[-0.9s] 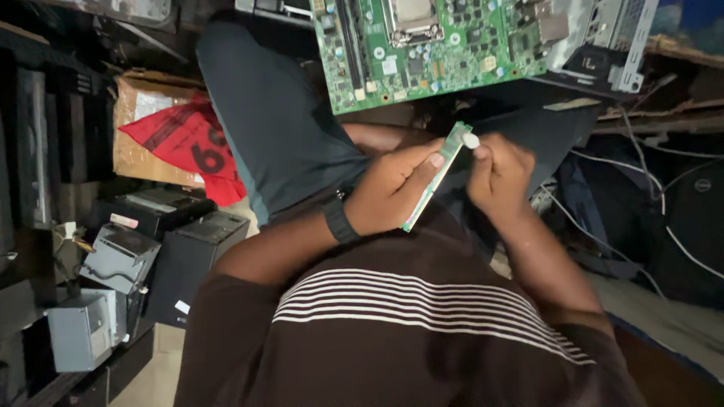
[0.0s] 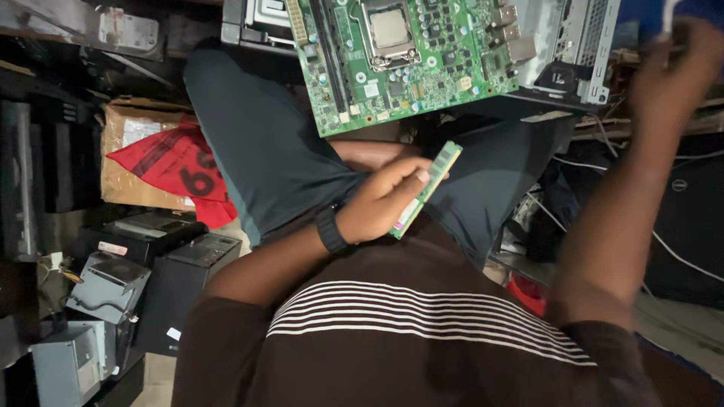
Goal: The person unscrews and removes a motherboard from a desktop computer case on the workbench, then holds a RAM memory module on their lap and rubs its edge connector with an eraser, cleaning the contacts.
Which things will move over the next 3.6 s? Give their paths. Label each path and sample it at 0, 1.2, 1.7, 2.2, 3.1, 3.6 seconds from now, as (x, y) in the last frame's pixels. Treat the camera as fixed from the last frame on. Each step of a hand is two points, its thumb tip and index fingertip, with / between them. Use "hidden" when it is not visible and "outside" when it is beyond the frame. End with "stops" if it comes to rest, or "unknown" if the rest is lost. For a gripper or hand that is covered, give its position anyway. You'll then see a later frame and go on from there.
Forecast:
green RAM module: (427, 190) (434, 186) (529, 119) (431, 16) (387, 29) (377, 29)
left hand: (425, 180)/(442, 173) (415, 197)/(436, 176) (400, 209)/(415, 196) (386, 140)/(397, 125) stops
right hand: (667, 49)/(669, 33) (459, 203)/(452, 174) (535, 133)/(536, 33) outside/(458, 11) outside (364, 12)/outside

